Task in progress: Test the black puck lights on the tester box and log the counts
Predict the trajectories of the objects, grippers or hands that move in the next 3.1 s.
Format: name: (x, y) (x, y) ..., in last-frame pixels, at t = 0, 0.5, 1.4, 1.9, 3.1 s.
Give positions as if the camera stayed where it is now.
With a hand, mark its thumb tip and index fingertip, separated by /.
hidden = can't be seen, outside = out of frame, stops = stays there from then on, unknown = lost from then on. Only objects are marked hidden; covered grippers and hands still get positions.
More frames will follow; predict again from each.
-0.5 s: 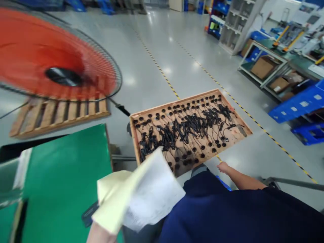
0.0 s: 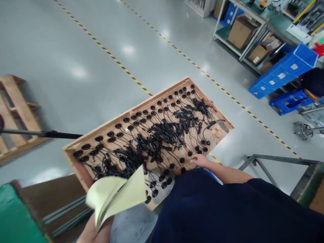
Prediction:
white and yellow paper forms: (107, 240) (132, 189) (164, 157) (221, 147) (211, 111)
right hand: (192, 161)/(193, 160) (205, 146)/(208, 143) (173, 152)/(172, 150) (229, 149)/(228, 148) (217, 108)/(215, 110)

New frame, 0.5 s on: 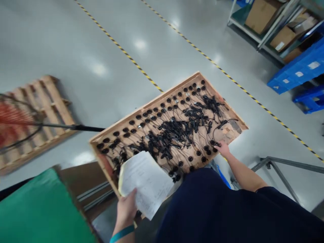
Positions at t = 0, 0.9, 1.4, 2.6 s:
white and yellow paper forms: (145, 182) (174, 156) (234, 151) (225, 110)
left hand: (139, 185)/(138, 183) (166, 158)/(166, 155) (196, 153)/(196, 154) (194, 122)/(192, 120)
right hand: (216, 146)/(219, 144) (183, 152)/(182, 149) (244, 154)/(242, 152) (232, 107)/(230, 108)

